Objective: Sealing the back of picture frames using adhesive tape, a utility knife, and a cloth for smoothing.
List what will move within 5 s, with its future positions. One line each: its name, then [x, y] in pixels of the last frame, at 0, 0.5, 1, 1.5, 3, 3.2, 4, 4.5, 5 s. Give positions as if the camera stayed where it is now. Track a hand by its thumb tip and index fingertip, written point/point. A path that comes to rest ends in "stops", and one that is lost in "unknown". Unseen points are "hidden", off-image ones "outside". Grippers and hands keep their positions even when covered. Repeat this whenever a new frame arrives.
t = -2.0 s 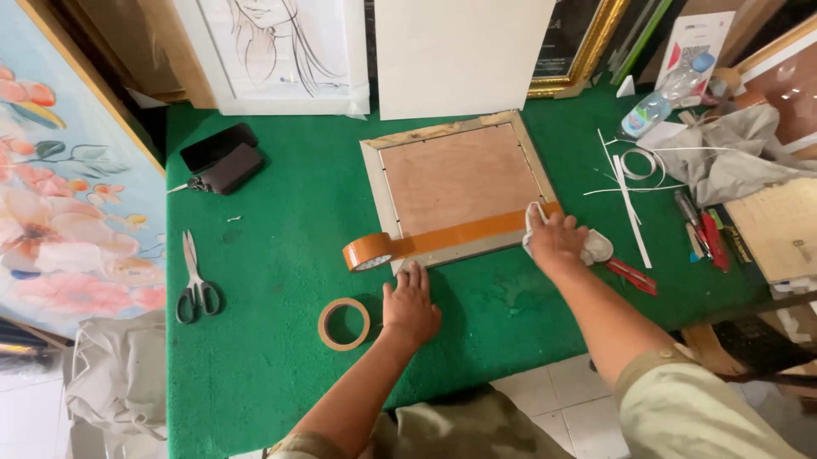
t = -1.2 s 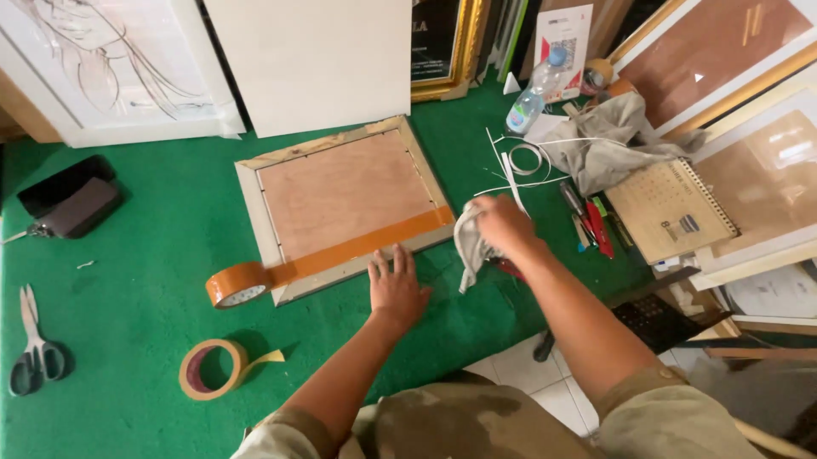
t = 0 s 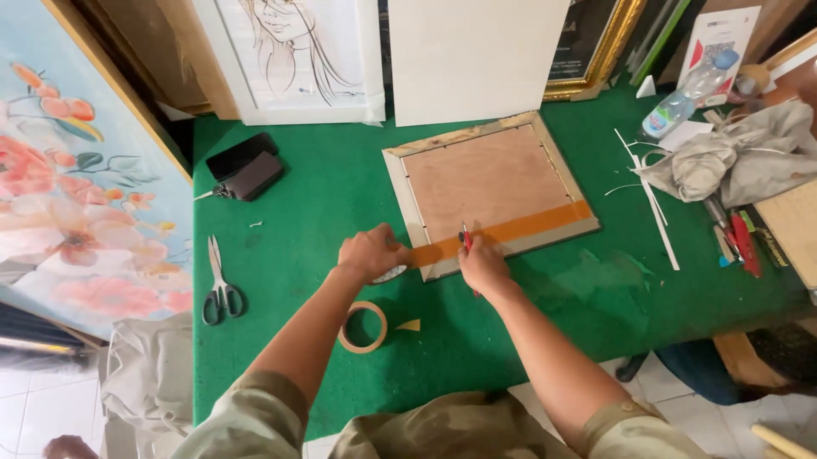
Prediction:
glossy orange-brown tape roll: [387, 266] [386, 266] [389, 269] [395, 259] [557, 310] stops
tan tape roll with pink core: [363, 326] [363, 326] [363, 326] [363, 326] [366, 335] [353, 323] [418, 290] [378, 270] [387, 277]
red utility knife: [467, 245] [422, 258] [420, 263] [444, 272] [633, 284] stops
left hand: [410, 252]/[393, 246] [413, 247]/[414, 239] [393, 256]/[405, 249] [420, 249]/[409, 243] [406, 334]/[374, 321] [380, 346]/[369, 341] [448, 304]/[432, 277] [404, 264]/[383, 252] [412, 267]/[403, 257]
right hand: [460, 248]/[469, 248] [417, 266]/[432, 267] [421, 266]/[434, 271] [440, 280]/[452, 280] [526, 261]/[523, 248] [458, 290]/[453, 276] [480, 266]/[486, 234] [599, 201]/[607, 202] [590, 216]/[596, 217]

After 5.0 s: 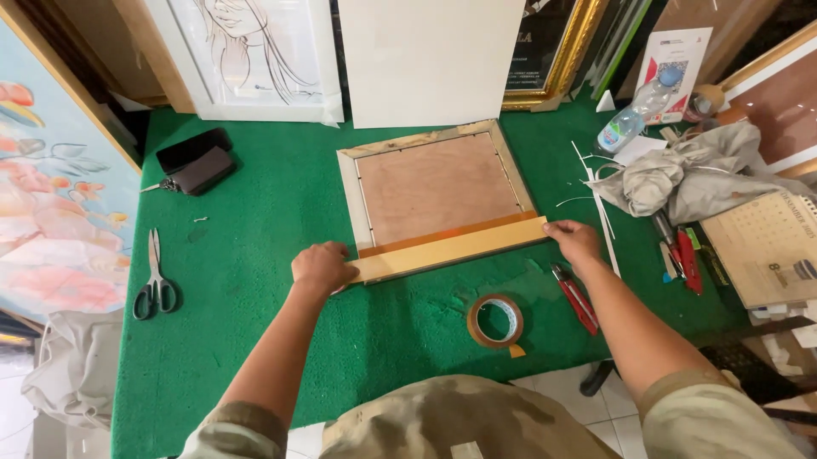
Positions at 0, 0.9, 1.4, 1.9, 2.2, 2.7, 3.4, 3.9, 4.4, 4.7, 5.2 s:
small off-white cloth: [641, 184] [641, 184] [641, 184] [641, 184] [641, 184] [641, 184] [641, 184] [642, 174] [531, 227] [418, 234] [528, 226]
right hand: [542, 227]/[549, 228] [538, 232]/[545, 231] [539, 233]/[545, 233] [539, 233]/[545, 232] [539, 233]/[545, 232] [538, 234]/[544, 232] [543, 236]/[555, 227] [622, 187]/[628, 192] [507, 229]/[513, 206] [372, 277]/[373, 267] [489, 246]/[483, 241]

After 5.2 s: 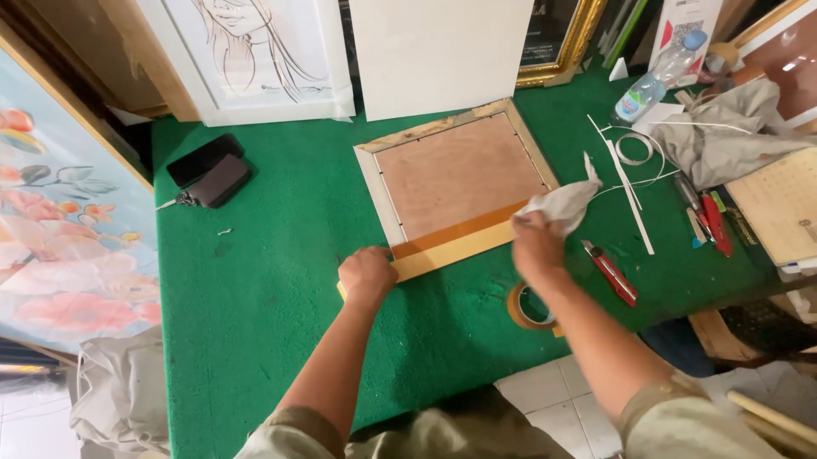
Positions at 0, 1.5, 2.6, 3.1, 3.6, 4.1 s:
small off-white cloth: [559, 208] [562, 214] [555, 206] [596, 199] [562, 213] [499, 233]
left hand: [382, 262]/[391, 256] [393, 269]/[389, 231] [391, 267]/[397, 235] stops
right hand: [519, 231]/[511, 226] [544, 249]/[534, 224] [534, 240]/[521, 219] [581, 241]/[570, 211] [520, 243]/[505, 225] [478, 272]/[457, 252]

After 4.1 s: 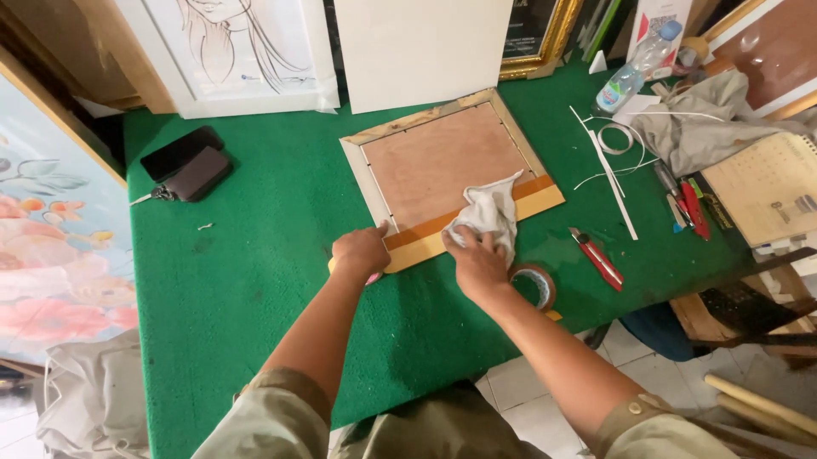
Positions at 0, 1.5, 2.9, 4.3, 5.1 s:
tan tape roll with pink core: [354, 265] [372, 269] [376, 268] [376, 281] [532, 227]
small off-white cloth: [488, 217] [580, 194] [622, 199] stops
red utility knife: [596, 259] [596, 259] [428, 263] [450, 252] [547, 233]
left hand: [379, 253]/[385, 229] [398, 263]/[405, 233] [416, 263]/[413, 228] [416, 265]/[406, 229] [536, 242]/[524, 205]
right hand: [467, 259]/[445, 240] [596, 197]/[623, 171] [425, 270]/[441, 276] [448, 261]/[458, 264] [535, 195]/[531, 215]

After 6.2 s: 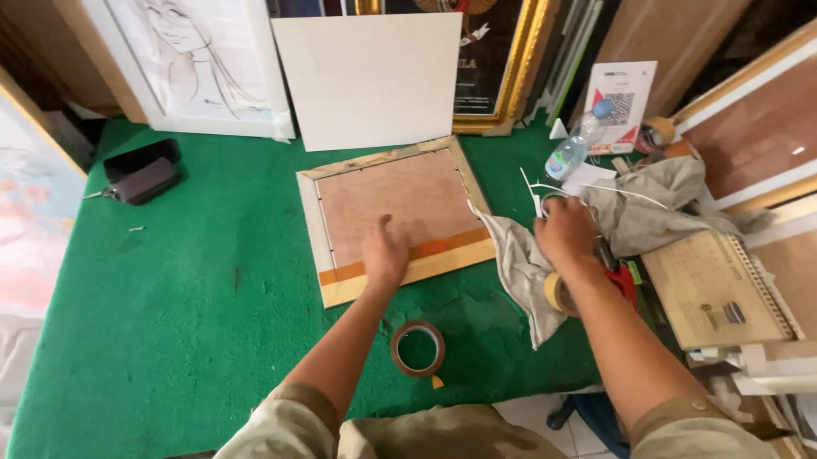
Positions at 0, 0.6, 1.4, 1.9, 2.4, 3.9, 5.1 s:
wooden picture frame: [393, 217] [397, 218] [336, 117] [369, 145] [394, 219] [396, 230] [396, 230]
glossy orange-brown tape roll: [417, 348] [417, 348] [417, 348] [417, 348] [417, 348] [420, 342] [259, 294]
left hand: [403, 234]/[389, 216] [333, 235]/[303, 247] [372, 108]/[347, 25] [234, 147]/[136, 131] [316, 240]/[300, 253] [412, 370]/[412, 363] [273, 315]/[258, 280]
right hand: [539, 218]/[547, 207] [484, 207]/[495, 217] [416, 128]/[506, 21] [482, 163]/[502, 183] [463, 228]/[487, 245] [457, 269]/[459, 264] [488, 254]/[497, 251]

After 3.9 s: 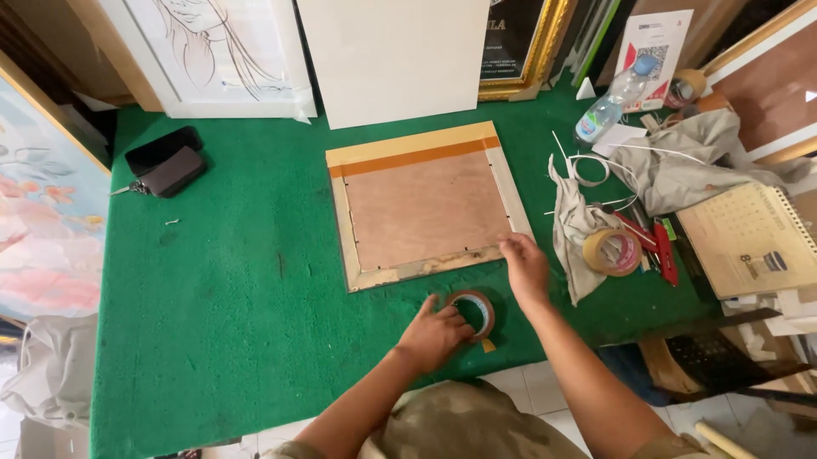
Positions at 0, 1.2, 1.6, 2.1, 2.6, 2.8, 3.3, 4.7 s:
glossy orange-brown tape roll: [468, 315] [315, 283] [324, 282] [326, 276] [326, 275] [326, 275] [325, 275] [304, 264]
small off-white cloth: [577, 232] [577, 232] [577, 232] [577, 232] [577, 232] [577, 232] [558, 220] [520, 294]
left hand: [464, 342]/[462, 336] [331, 301]/[310, 269] [343, 287]/[329, 267] [349, 284]/[332, 265] [347, 285]/[330, 264] [349, 284]/[331, 265] [348, 283]/[330, 264] [332, 273]/[315, 251]
right hand: [501, 242]/[501, 237] [524, 225]/[531, 221] [526, 234]/[534, 235] [520, 238]/[529, 240] [525, 240]/[543, 226] [522, 237]/[541, 229] [566, 237]/[567, 207] [532, 267]/[531, 242]

